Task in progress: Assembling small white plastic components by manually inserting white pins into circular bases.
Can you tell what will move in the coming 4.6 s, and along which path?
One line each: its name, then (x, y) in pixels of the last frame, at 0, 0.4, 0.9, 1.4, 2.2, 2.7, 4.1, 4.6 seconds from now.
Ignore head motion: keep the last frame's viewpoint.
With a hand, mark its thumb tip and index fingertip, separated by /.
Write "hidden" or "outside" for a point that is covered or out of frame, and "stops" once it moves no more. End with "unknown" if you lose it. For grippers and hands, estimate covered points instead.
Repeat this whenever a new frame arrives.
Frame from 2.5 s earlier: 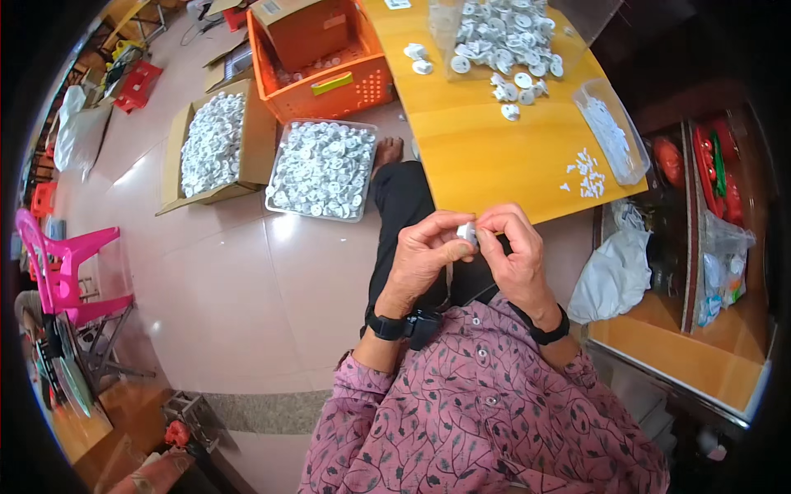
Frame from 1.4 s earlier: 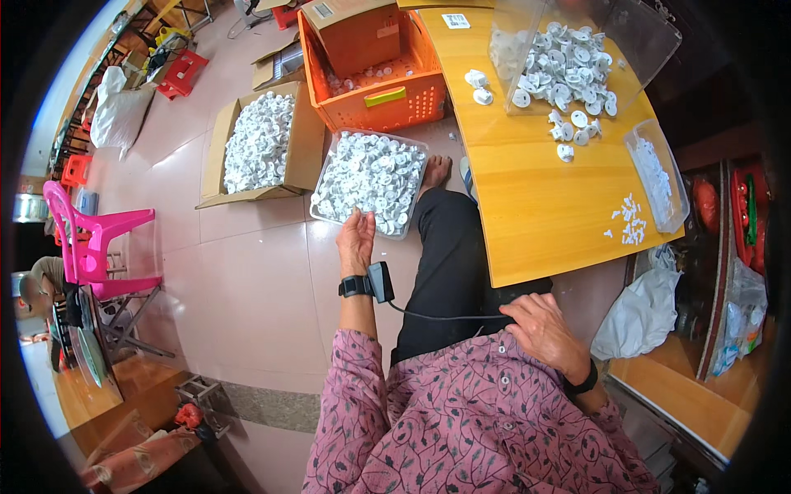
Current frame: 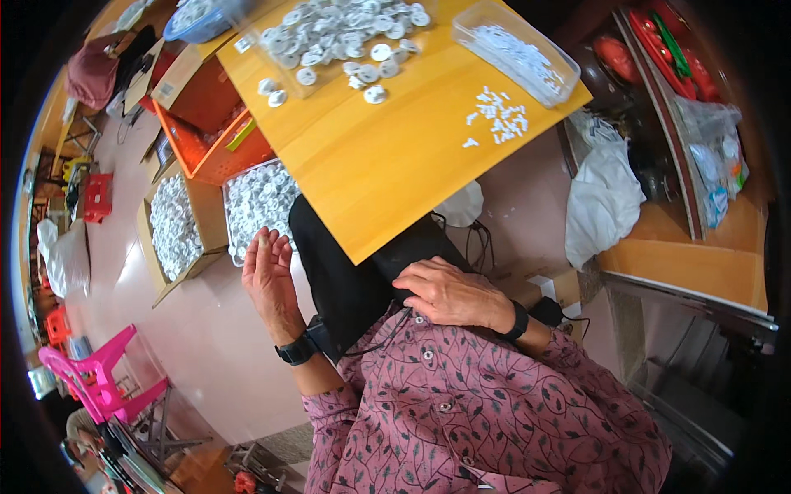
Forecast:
small white plastic pin: (467, 144) (467, 144) (467, 144) (467, 144) (467, 144) (483, 160) hidden hidden
left hand: (262, 242)/(264, 229) (303, 228)/(308, 217) (341, 234)/(344, 223) (346, 233)/(346, 223) (347, 233)/(347, 223) (348, 233)/(348, 223) (399, 209)/(398, 214) (341, 110)/(329, 103)
right hand: (411, 302)/(400, 287) (418, 303)/(409, 291) (489, 192)/(487, 185) (483, 160)/(480, 149) (495, 171)/(492, 158) (495, 174)/(493, 165) (417, 213)/(404, 197) (423, 185)/(419, 179)

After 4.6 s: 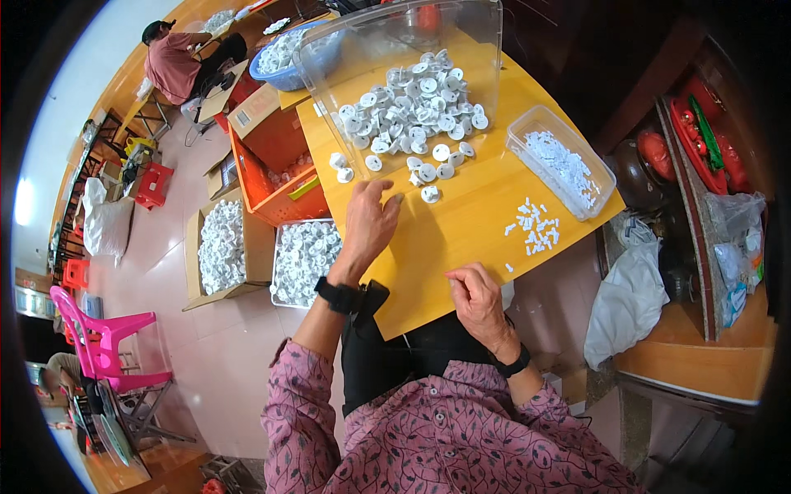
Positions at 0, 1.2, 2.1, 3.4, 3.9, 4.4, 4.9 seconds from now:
white round plastic base: (373, 162) (373, 162) (405, 185) (412, 292) (418, 301) stops
white round plastic base: (430, 194) (447, 213) (460, 218) stops
left hand: (399, 199)/(389, 188) (437, 216)/(440, 196) (407, 192)/(403, 173) (397, 292)/(411, 274) (411, 303)/(417, 279) (413, 306)/(417, 283) (418, 307)/(423, 287)
right hand: (456, 281)/(454, 275) (454, 281)/(451, 274) (455, 278)/(452, 271) (441, 301)/(442, 295) stops

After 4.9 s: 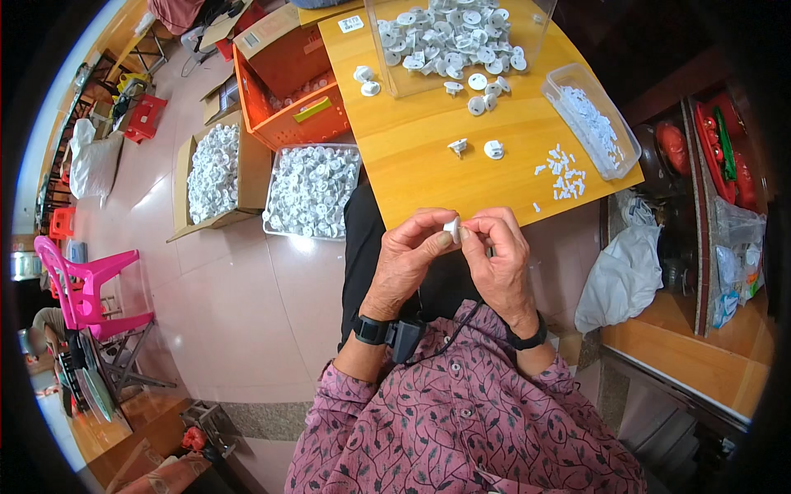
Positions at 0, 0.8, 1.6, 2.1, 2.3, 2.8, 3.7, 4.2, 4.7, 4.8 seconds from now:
white round plastic base: (452, 230) (447, 229) (448, 232) (446, 230) (442, 230) (433, 239) hidden hidden hidden hidden
left hand: (444, 233)/(450, 213) (434, 232)/(442, 213) (439, 233)/(446, 216) (439, 234)/(447, 219) (434, 233)/(442, 216) (427, 242)/(433, 228) (298, 202)/(300, 203) (302, 207)/(303, 207) (333, 201)/(338, 195) (355, 203)/(359, 195)
right hand: (467, 230)/(471, 225) (462, 232)/(466, 229) (460, 231)/(466, 230) (459, 234)/(462, 233) (457, 234)/(460, 233) (444, 238)/(449, 239) (427, 266)/(427, 260) (444, 254)/(442, 250) (491, 213)/(491, 208) (497, 200)/(494, 190)

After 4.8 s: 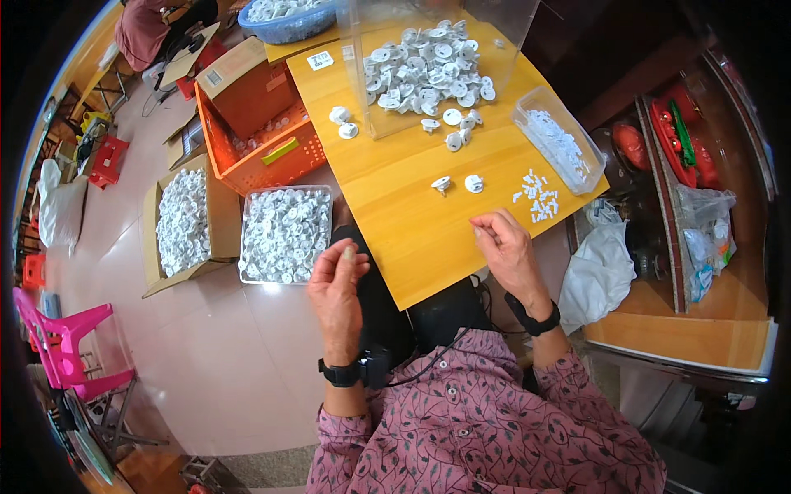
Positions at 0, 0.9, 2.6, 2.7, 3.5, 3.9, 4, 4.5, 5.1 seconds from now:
white round plastic base: (441, 184) (438, 190) (429, 210) (429, 210) (429, 210) (436, 222) (432, 227) (420, 250) (432, 258)
left hand: (346, 250)/(349, 242) (413, 270)/(415, 260) (411, 270)/(416, 266) (407, 268)/(412, 264) (419, 234)/(414, 218) (434, 230)/(435, 207) (434, 233)/(431, 211) (433, 253)/(413, 242) (438, 257)/(429, 256)
right hand: (482, 232)/(479, 222) (447, 203)/(444, 183) (449, 245)/(445, 241) (449, 263)/(446, 260) (421, 345)/(425, 343) (430, 348)/(435, 349) (432, 350)/(436, 351) (504, 278)/(506, 274) (526, 248)/(521, 232)

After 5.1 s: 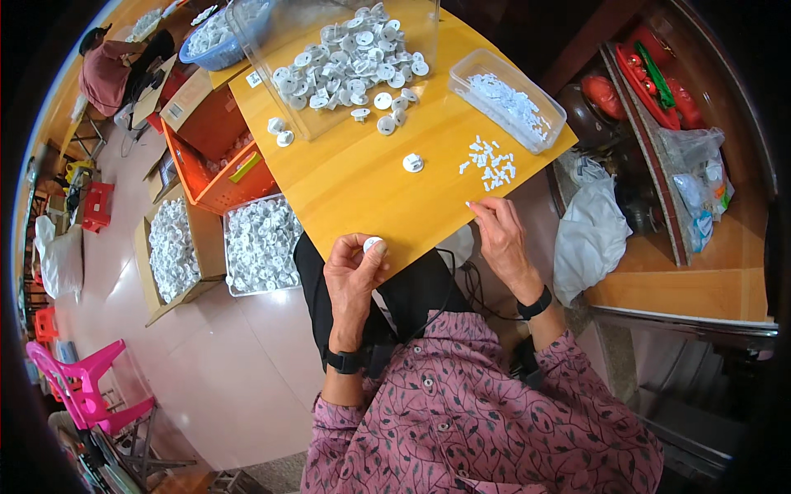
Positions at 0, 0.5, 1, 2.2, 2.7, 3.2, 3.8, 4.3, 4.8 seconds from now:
white round plastic base: (373, 246) (379, 246) (387, 246) (387, 255) (385, 260) (379, 264) (374, 267) (369, 271) (358, 274)
small white plastic pin: (468, 204) (472, 210) (443, 233) hidden hidden hidden hidden hidden hidden
left hand: (383, 244)/(376, 244) (378, 244)/(381, 229) (380, 252)/(385, 225) (394, 269)/(386, 240) (396, 275)/(386, 249) (390, 278)/(381, 250) (387, 280)/(378, 254) (383, 283)/(376, 259) (372, 285)/(365, 261)
right hand: (486, 219)/(477, 204) (483, 220)/(480, 211) (453, 234)/(457, 230) (402, 255)/(406, 251) (403, 257)/(406, 253) (399, 261)/(401, 257) (393, 263)/(395, 261) (387, 266)/(390, 263) (375, 268)/(380, 265)

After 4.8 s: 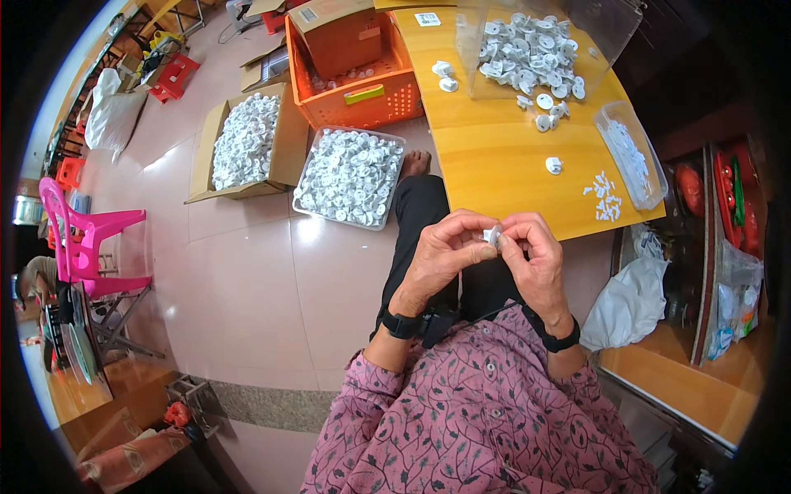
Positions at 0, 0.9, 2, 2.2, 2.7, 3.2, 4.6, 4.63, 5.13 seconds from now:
white round plastic base: (554, 164) (554, 164) (554, 164) (554, 164) (529, 194) (512, 217) (503, 217) stops
left hand: (493, 251)/(494, 227) (353, 204)/(352, 203) (405, 194)/(404, 182) (451, 213)/(450, 202) (504, 232)/(502, 208) (509, 227)/(514, 204) (501, 218)/(504, 205) stops
right hand: (503, 237)/(509, 237) (476, 265)/(480, 262) (556, 216)/(556, 209) (571, 186)/(570, 165) (531, 200)/(536, 190) (515, 219)/(520, 208) (578, 223)/(576, 212) (578, 224)/(576, 211) (584, 242)/(580, 217)

